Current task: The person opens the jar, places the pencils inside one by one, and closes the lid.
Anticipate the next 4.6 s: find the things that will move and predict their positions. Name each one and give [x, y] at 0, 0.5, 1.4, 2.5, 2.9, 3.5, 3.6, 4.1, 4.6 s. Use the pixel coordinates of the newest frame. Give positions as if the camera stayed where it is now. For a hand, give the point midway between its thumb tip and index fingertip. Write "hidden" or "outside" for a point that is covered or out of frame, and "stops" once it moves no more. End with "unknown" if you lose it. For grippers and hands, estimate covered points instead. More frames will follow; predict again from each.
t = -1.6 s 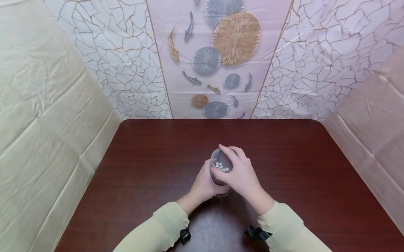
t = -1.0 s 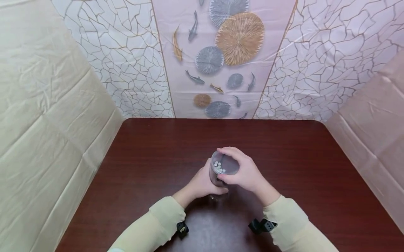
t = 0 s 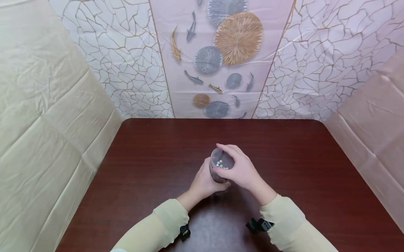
right hand: [218, 156] [223, 161] [220, 164] [223, 156] [224, 155] [227, 156] [227, 156] [227, 160] [227, 166]

